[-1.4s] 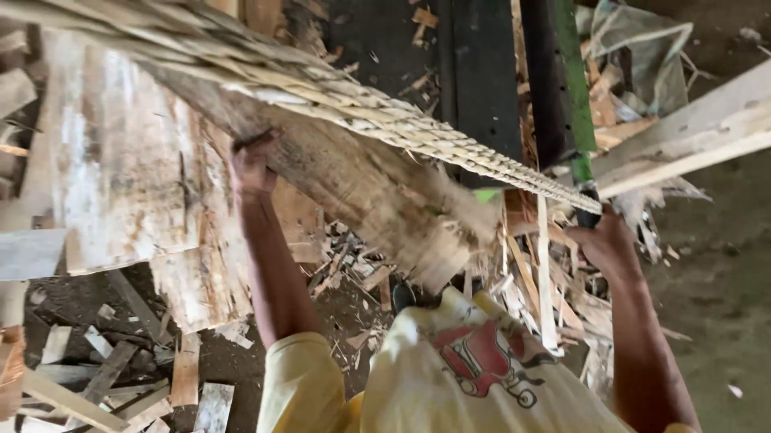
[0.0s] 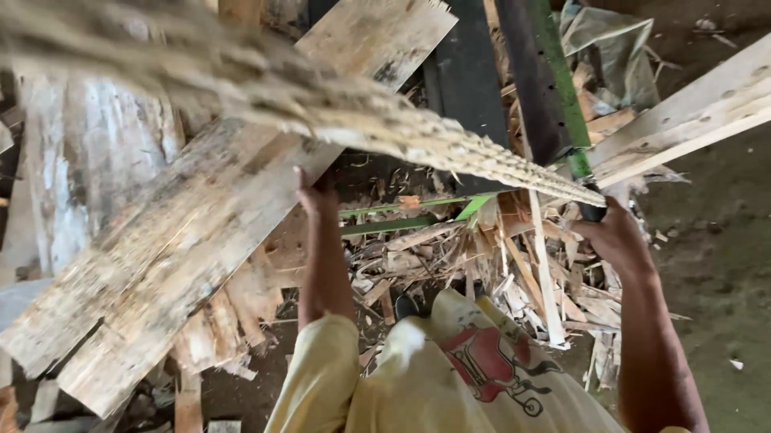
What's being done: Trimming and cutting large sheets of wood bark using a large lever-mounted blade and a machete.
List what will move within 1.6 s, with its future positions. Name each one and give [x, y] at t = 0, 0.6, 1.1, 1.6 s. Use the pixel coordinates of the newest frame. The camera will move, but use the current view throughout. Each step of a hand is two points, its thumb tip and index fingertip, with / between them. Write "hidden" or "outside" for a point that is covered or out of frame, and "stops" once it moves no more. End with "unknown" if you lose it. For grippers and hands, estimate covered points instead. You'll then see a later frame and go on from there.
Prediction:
long pale wood bark sheet: [241, 198] [250, 97] [239, 86] [281, 112]
left hand: [304, 164]/[318, 157] [229, 143]/[237, 122] [248, 121]/[243, 119] [285, 142]/[277, 140]

